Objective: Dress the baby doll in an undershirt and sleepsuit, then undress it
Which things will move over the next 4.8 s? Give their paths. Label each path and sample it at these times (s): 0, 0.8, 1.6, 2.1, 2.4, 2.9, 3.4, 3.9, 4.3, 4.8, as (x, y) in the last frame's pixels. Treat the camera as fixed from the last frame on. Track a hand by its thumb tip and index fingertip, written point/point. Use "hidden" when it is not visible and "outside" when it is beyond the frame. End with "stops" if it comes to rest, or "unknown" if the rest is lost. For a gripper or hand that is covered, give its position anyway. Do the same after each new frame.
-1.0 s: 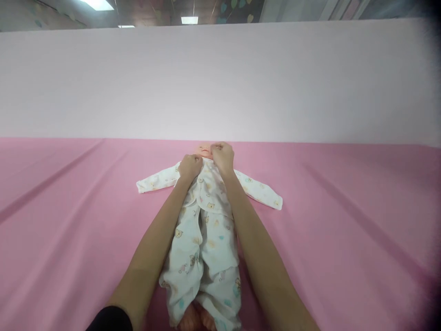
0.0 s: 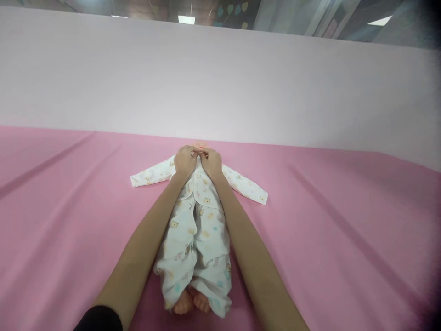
left hand: (197, 152)/(199, 152) (199, 158)/(195, 164) (194, 160)/(196, 163) (197, 157)/(203, 151) (197, 174)/(203, 161) (193, 174)/(202, 163) (195, 172)/(201, 160) (199, 166)/(209, 162) (188, 161)/(194, 160) (207, 162)/(198, 158)
right hand: (202, 153)/(197, 151) (213, 150)/(209, 152) (197, 162)/(200, 157) (203, 158)/(203, 160) (205, 176)/(204, 174) (201, 177)/(204, 179) (199, 174)/(198, 173) (200, 172)/(203, 170) (201, 159)/(205, 165) (215, 152)/(217, 156)

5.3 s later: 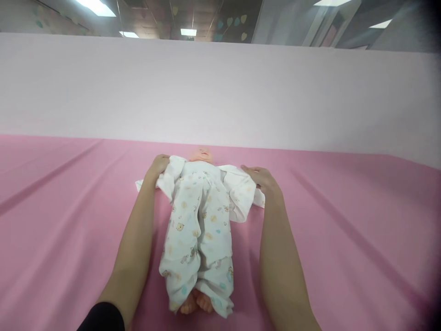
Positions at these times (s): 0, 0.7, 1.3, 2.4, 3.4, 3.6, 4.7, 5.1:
white printed baby pants: (198, 244) (198, 244) (192, 268) outside outside outside hidden hidden
left hand: (169, 164)/(172, 161) (194, 165)/(196, 165) (189, 184)/(185, 193) (185, 222)/(175, 215) (182, 241)/(176, 232) (185, 251)/(175, 232) (184, 305)/(178, 280) outside/(190, 285)
right hand: (241, 170)/(245, 172) (238, 163)/(232, 159) (214, 183)/(213, 192) (217, 211)/(218, 212) (214, 212)/(217, 226) (215, 214)/(220, 231) (211, 265)/(216, 255) (220, 258)/(220, 247)

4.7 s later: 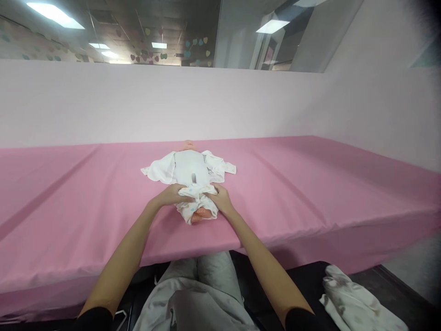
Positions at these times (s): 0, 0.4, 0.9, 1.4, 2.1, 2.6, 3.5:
white printed baby pants: (197, 200) (204, 198) (208, 202) (214, 215) (217, 217) (214, 218) (209, 229)
left hand: (194, 200)/(189, 199) (204, 221)/(196, 199) (201, 219)/(197, 204) (201, 220)/(201, 211) (205, 226)/(206, 217) (205, 223)/(199, 216) (199, 235)/(203, 229)
right hand: (205, 191)/(207, 190) (209, 189)/(209, 187) (204, 212)/(214, 197) (216, 215)/(219, 212) (220, 215)/(224, 216) (216, 217)/(217, 206) (215, 235)/(212, 229)

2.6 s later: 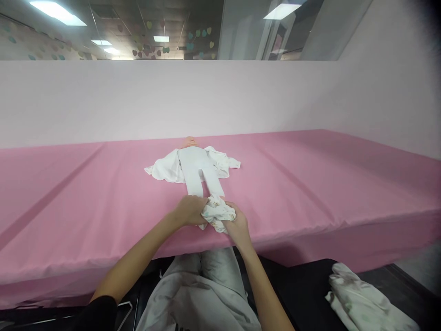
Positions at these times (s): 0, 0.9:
white printed baby pants: (218, 214) (213, 226)
left hand: (208, 219)/(203, 213) (202, 231)/(206, 225)
right hand: (220, 214)/(221, 203) (218, 231)/(216, 225)

